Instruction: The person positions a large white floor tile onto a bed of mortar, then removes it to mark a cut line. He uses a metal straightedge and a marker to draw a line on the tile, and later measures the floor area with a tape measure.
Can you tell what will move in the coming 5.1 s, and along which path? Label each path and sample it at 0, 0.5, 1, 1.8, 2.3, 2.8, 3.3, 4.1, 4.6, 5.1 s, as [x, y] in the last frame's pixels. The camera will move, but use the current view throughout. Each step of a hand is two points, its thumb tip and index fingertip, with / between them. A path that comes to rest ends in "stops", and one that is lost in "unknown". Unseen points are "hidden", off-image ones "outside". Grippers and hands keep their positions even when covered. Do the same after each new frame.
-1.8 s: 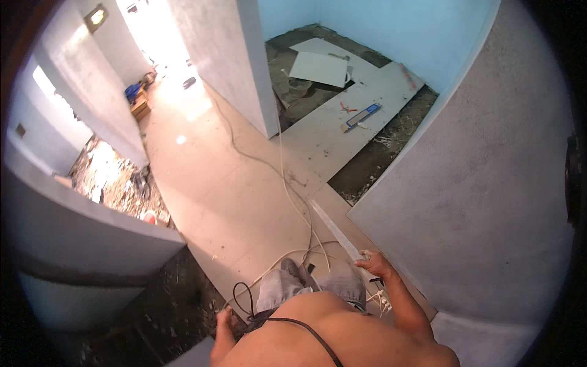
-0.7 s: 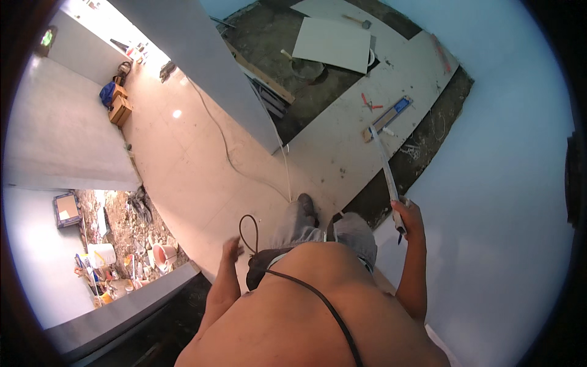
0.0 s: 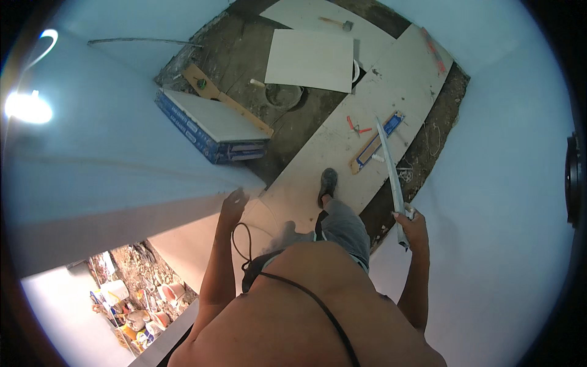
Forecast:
metal straightedge: [393, 180] [377, 65] [320, 3] outside [337, 12] [284, 45] [275, 56] [306, 45] [308, 48] [311, 48]
blue and white marker: [409, 213] [404, 85] [336, 10] [297, 15] [274, 21] [252, 28] [232, 36] hidden hidden [297, 44]
left hand: [247, 197]/[241, 190] [235, 150]/[228, 151] [198, 97]/[193, 101] [180, 70]/[174, 76] [218, 11]/[212, 10] [262, 18]/[267, 15] [277, 35]/[282, 29] [271, 27]/[270, 28] [293, 28]/[296, 27] [268, 35]/[267, 37]
right hand: [398, 215]/[405, 206] [393, 85]/[396, 88] [328, 11]/[332, 17] [299, 2]/[302, 6] [306, 21]/[316, 26] [238, 34]/[241, 41] [238, 37]/[239, 46] [262, 33]/[270, 39] [262, 36]/[268, 43] [297, 40]/[298, 46]

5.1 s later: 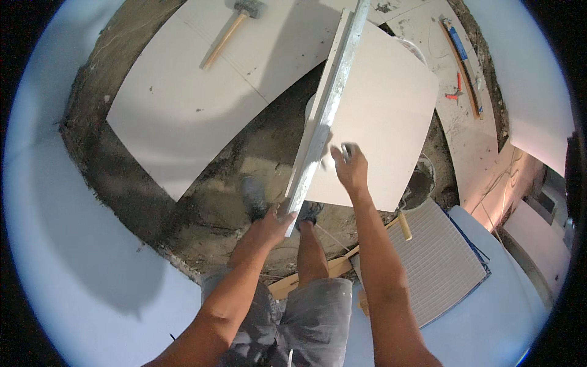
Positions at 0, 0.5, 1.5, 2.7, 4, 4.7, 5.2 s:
metal straightedge: [329, 112] [328, 103] [313, 132] [307, 149] [320, 98] stops
left hand: [296, 215]/[278, 205] [295, 212]/[284, 209] [293, 209]/[283, 202] [290, 205]/[282, 196] [286, 208]/[280, 200] stops
right hand: [332, 150]/[345, 148] [315, 121]/[331, 121] [313, 115]/[330, 114] [313, 108]/[330, 111] [310, 117]/[325, 116] stops

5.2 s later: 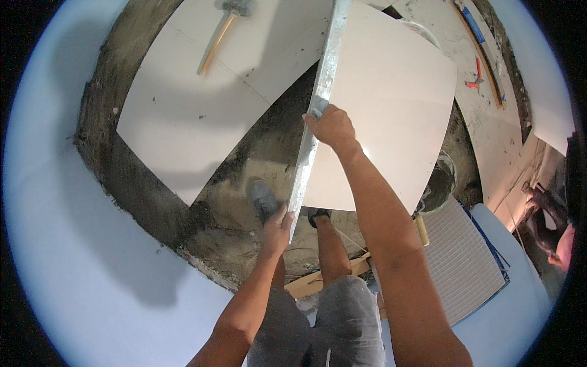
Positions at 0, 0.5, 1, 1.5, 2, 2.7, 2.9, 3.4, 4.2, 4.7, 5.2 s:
metal straightedge: [320, 99] [313, 134] [324, 128] [295, 87] [313, 93] [319, 95] [319, 98] [316, 104] [312, 113] [320, 99] [322, 99]
blue and white marker: hidden hidden hidden [319, 145] [336, 86] outside outside outside outside [371, 55] [366, 58]
left hand: [292, 217]/[285, 208] [297, 213]/[286, 204] [318, 203]/[305, 192] [304, 173]/[284, 157] [325, 172]/[303, 141] [337, 174]/[307, 140] [340, 171]/[306, 140] stops
right hand: [307, 118]/[328, 116] [308, 111]/[330, 114] [315, 120]/[326, 116] [287, 123]/[298, 118] [299, 116]/[320, 114] outside outside outside outside [326, 21]/[348, 29] [328, 28]/[349, 30]

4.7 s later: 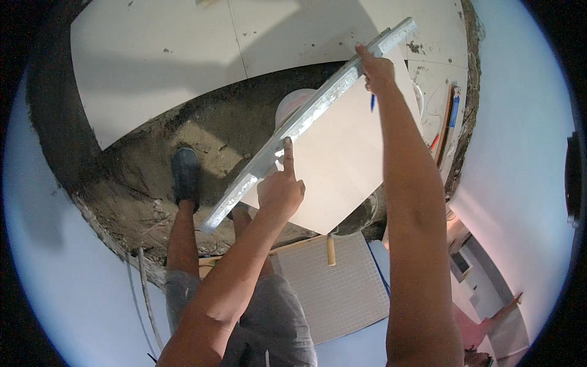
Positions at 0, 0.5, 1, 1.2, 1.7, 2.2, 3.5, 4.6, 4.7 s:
metal straightedge: [312, 111] [312, 111] [313, 114] [310, 113] [305, 118] [305, 121] [307, 116] [293, 128] [292, 126]
blue and white marker: [372, 99] [365, 98] [423, 62] [424, 28] [405, 28] [398, 32] [274, 141] [214, 204] [229, 166]
left hand: [301, 185]/[284, 142] [301, 182]/[285, 141] [304, 186]/[285, 141] [302, 184]/[283, 141] [308, 186]/[284, 143] [310, 186]/[285, 143] [311, 183]/[301, 166] [298, 177]/[272, 142] [301, 176]/[276, 141]
right hand: [360, 49]/[370, 66] [357, 55]/[369, 66] [425, 40]/[423, 48] [425, 24]/[423, 31] [403, 28]/[404, 32] [391, 40]/[396, 32] [267, 142]/[279, 141] [211, 198]/[208, 188] [226, 174]/[224, 164]

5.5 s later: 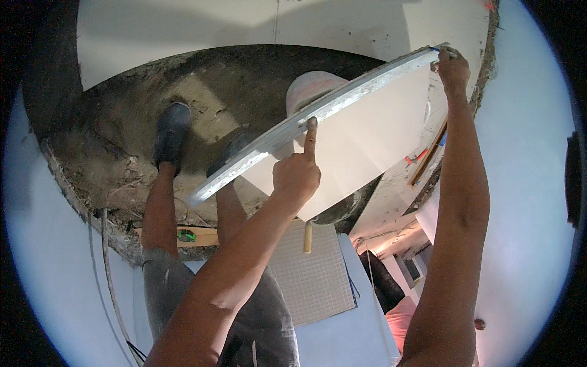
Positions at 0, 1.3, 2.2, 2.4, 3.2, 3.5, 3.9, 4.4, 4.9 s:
metal straightedge: [330, 104] [324, 110] [273, 14] [264, 8] outside stops
blue and white marker: [441, 50] [283, 158] [309, 224] [302, 227] [246, 229] [207, 245] [211, 254] [225, 231] [288, 234]
left hand: [319, 172]/[309, 122] [312, 179]/[306, 143] [185, 77]/[180, 53] [187, 48]/[187, 26] [202, 146]/[200, 122] [219, 263]/[205, 242] [230, 275]/[208, 257] [222, 247]/[209, 233] [245, 243]/[240, 238]
right hand: [442, 49]/[442, 52] [248, 166]/[248, 162] [300, 218]/[296, 229] [294, 223]/[289, 231] [246, 241]/[251, 232] [217, 259]/[220, 248] [217, 261]/[219, 254] [246, 248]/[247, 240] [330, 245]/[317, 245]

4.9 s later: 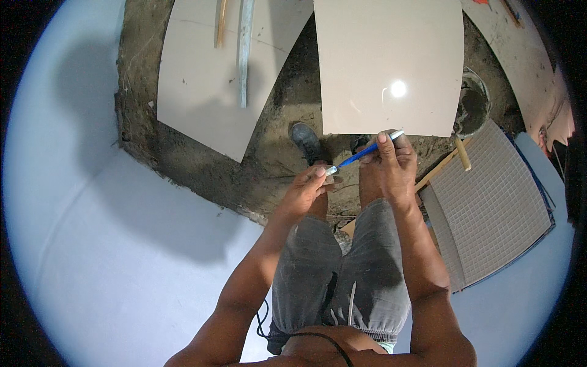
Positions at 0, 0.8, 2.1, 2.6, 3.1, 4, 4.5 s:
blue and white marker: [369, 150] [277, 99] [284, 124] stops
left hand: [319, 168]/[332, 170] [259, 153]/[251, 149] [192, 167]/[196, 163] [190, 189]/[196, 181] [243, 251]/[243, 244] [259, 258]/[263, 258] [212, 234]/[215, 228]
right hand: [382, 135]/[377, 142] [314, 139]/[317, 140] [403, 250]/[404, 251] [393, 253]/[392, 253] [408, 262]/[408, 262] [393, 251]/[391, 250] [387, 266]/[384, 265]

